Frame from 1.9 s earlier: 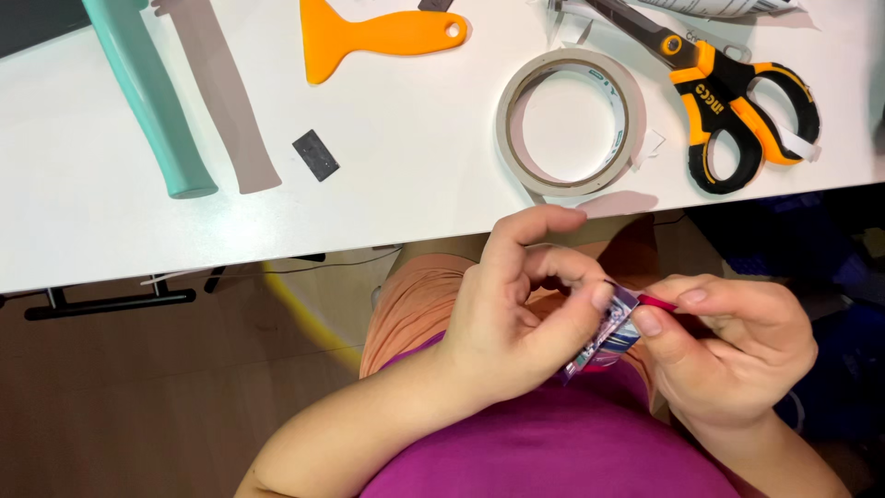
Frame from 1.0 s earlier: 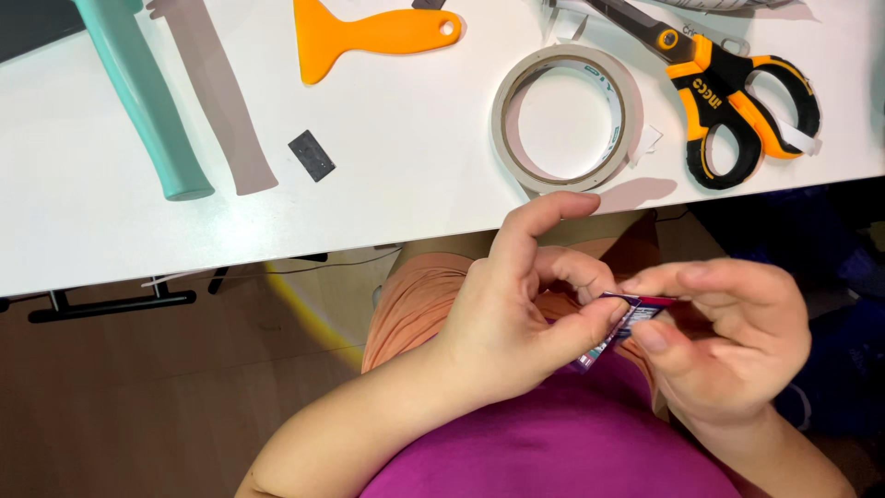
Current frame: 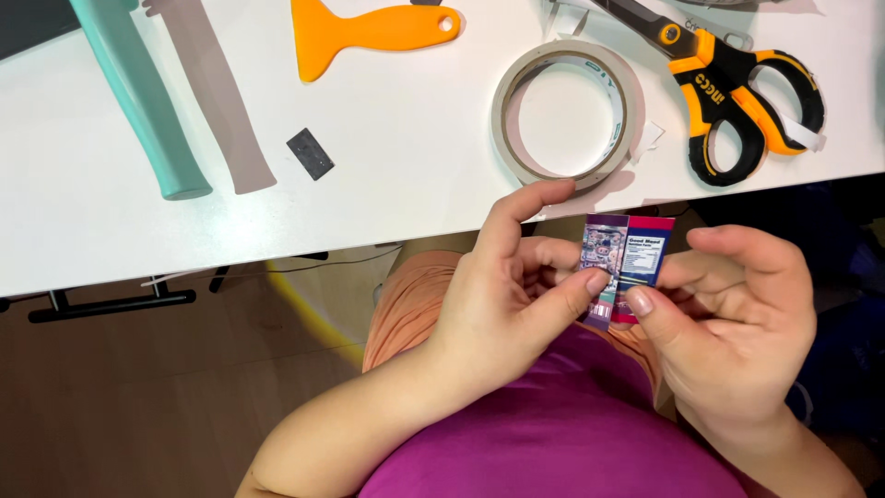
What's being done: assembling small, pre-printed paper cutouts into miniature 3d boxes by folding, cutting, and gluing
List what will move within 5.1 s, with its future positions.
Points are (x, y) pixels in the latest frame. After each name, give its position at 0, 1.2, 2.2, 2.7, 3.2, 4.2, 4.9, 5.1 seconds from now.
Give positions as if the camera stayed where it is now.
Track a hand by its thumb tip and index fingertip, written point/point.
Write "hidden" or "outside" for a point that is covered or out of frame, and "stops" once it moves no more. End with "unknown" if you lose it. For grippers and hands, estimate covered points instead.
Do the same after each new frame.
purple cartoon-printed paper packet: (624, 267) (611, 240) (592, 269) (600, 290) (609, 298) (600, 326) (557, 324) (569, 330)
left hand: (600, 281)/(572, 189) (598, 288)/(558, 181) (583, 268)/(514, 152) (599, 306)/(563, 183) (574, 312)/(528, 186) (564, 336)/(525, 260) (561, 342)/(545, 218) (560, 345)/(545, 219)
right hand: (634, 296)/(705, 239) (609, 300)/(680, 222) (577, 305)/(620, 222) (576, 312)/(627, 235) (604, 316)/(668, 240) (600, 335)/(690, 277) (578, 319)/(650, 252) (604, 301)/(646, 258)

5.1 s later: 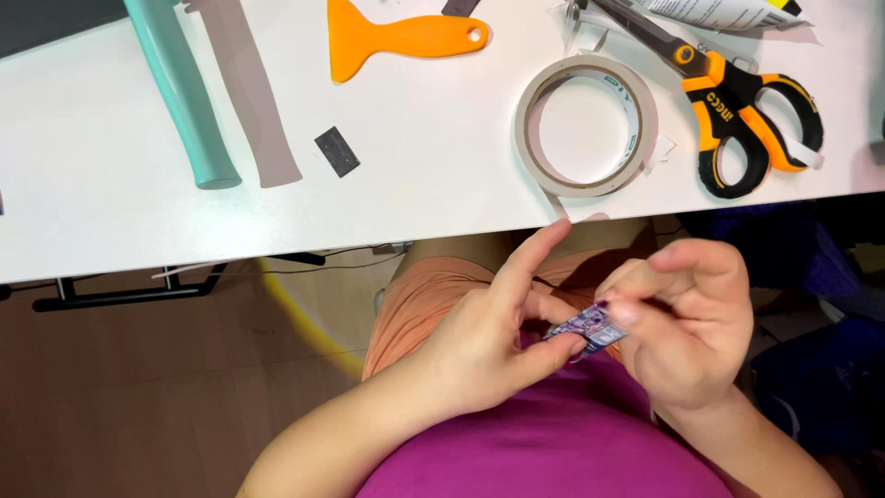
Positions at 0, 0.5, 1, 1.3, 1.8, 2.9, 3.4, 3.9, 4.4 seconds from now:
purple cartoon-printed paper packet: (586, 329) (572, 322) (572, 301) (562, 303) (547, 303) (534, 301) (490, 240) (443, 189) (436, 190)
left hand: (578, 344)/(566, 222) (568, 337)/(568, 241) (550, 317)/(552, 258) (554, 343)/(553, 348) (548, 337)/(520, 256) (536, 321)/(522, 277) (486, 266)/(445, 209) (415, 217)/(400, 205) (424, 255)/(546, 270)
right hand: (619, 303)/(662, 262) (615, 316)/(621, 286) (643, 272)/(623, 285) (637, 307)/(607, 281) (589, 315)/(591, 282) (564, 280)/(562, 280) (581, 225)/(592, 228) (613, 132)/(608, 131) (577, 325)/(533, 232)

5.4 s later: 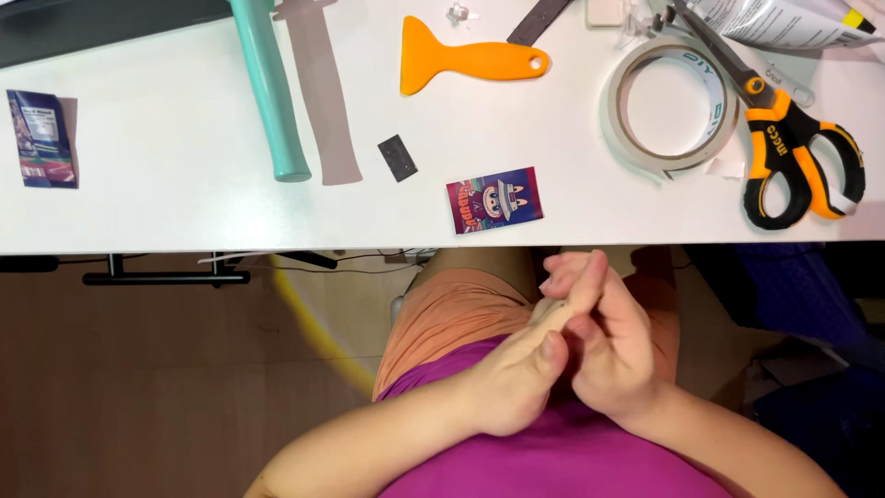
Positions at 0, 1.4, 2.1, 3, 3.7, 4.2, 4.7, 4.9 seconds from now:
left hand: (556, 341)/(597, 264) (531, 331)/(634, 313) (562, 371)/(621, 311) (517, 320)/(629, 309) (617, 400)/(641, 312) (520, 238)/(478, 153) (511, 215)/(455, 136) (508, 210)/(458, 138)
right hand: (583, 319)/(554, 294) (657, 272)/(607, 299) (647, 273)/(604, 324) (647, 269)/(607, 307) (646, 263)/(618, 307) (575, 239)/(560, 195) (510, 272)/(519, 168) (538, 285)/(528, 205)

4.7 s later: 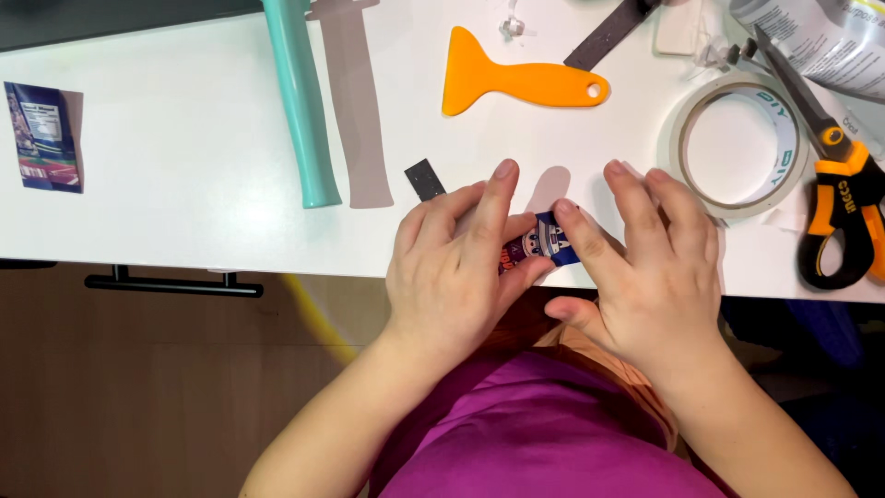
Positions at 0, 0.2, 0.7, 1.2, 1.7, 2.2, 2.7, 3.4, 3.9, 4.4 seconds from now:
left hand: (555, 257)/(503, 169) (553, 252)/(507, 173) (550, 246)/(521, 177) (551, 254)/(528, 180) (550, 252)/(530, 179) (551, 249)/(529, 179) (552, 249)/(529, 181) (553, 245)/(531, 182) stops
right hand: (547, 316)/(563, 202) (582, 339)/(572, 244) (569, 338)/(572, 240) (623, 252)/(578, 231) (616, 232)/(573, 225) (631, 245)/(583, 235) (617, 249)/(562, 226) (629, 271)/(591, 235) (634, 263)/(599, 230) (640, 271)/(600, 236)

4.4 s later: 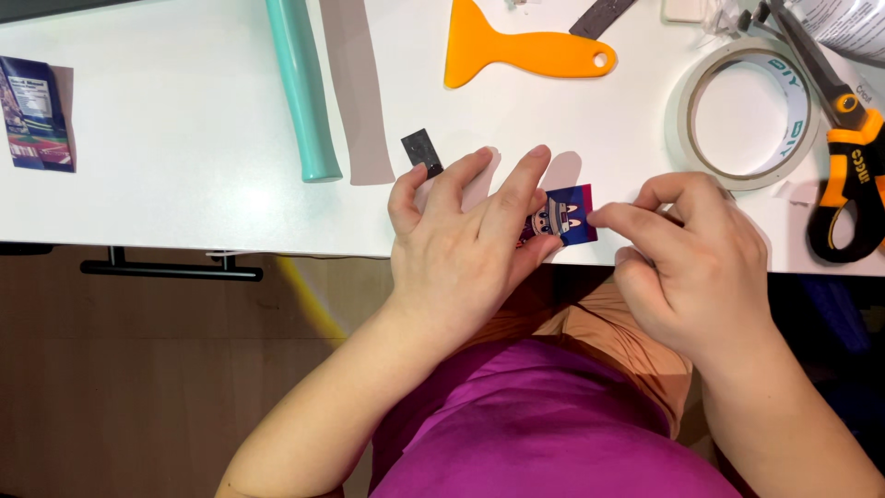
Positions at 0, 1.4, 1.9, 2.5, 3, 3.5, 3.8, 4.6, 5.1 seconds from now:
purple cartoon-printed paper packet: (555, 217) (554, 222) (561, 189) (570, 202) (573, 239) (624, 272) (632, 277) (644, 281) (647, 282)
orange and black scissors: (859, 138) (859, 138) (861, 138) (847, 248) (704, 350) (668, 367) (665, 366) stops
left hand: (554, 227)/(538, 157) (560, 222)/(545, 172) (551, 239)/(544, 169) (567, 250)/(562, 138) (559, 274)/(575, 173) (602, 291)/(619, 202) (610, 286)/(641, 221) (616, 297)/(647, 229) (621, 296)/(651, 233)
right hand: (643, 248)/(602, 213) (617, 273)/(605, 265) (870, 229)/outside (780, 312)/(857, 241) (753, 445)/(642, 317) (682, 451)/(627, 330) (673, 445)/(629, 327) (666, 432)/(635, 329) (662, 425)/(629, 330)

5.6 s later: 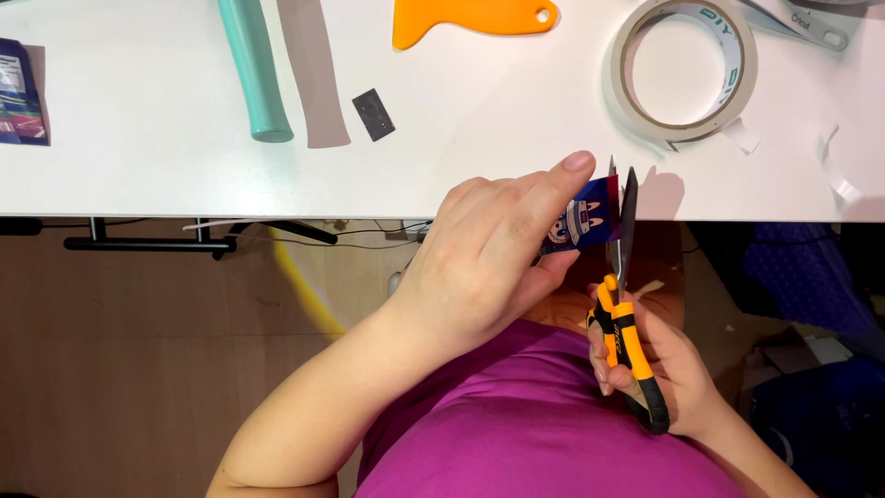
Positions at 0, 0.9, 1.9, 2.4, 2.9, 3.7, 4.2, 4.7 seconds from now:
purple cartoon-printed paper packet: (575, 217) (575, 217) (520, 158) (517, 150) stops
orange and black scissors: (617, 307) (617, 304) (732, 196) (705, 244) (697, 254) (692, 266) (688, 277) (696, 285)
thin white paper sliver: hidden hidden (651, 157) (608, 222) (591, 200) (576, 234) (576, 250) (559, 268)
left hand: (568, 240)/(576, 166) (565, 243)/(573, 167) (536, 194)/(515, 106) (592, 230)/(577, 212) (571, 210)/(568, 231) (572, 240)/(564, 242) (557, 261)/(552, 269) (543, 276)/(568, 283)
right hand: (613, 374)/(591, 292) (607, 359)/(598, 290) (686, 259)/(800, 166) (712, 255)/(775, 202) (665, 283)/(779, 219) (665, 290)/(768, 230) (663, 303)/(765, 239) (685, 302)/(766, 243)

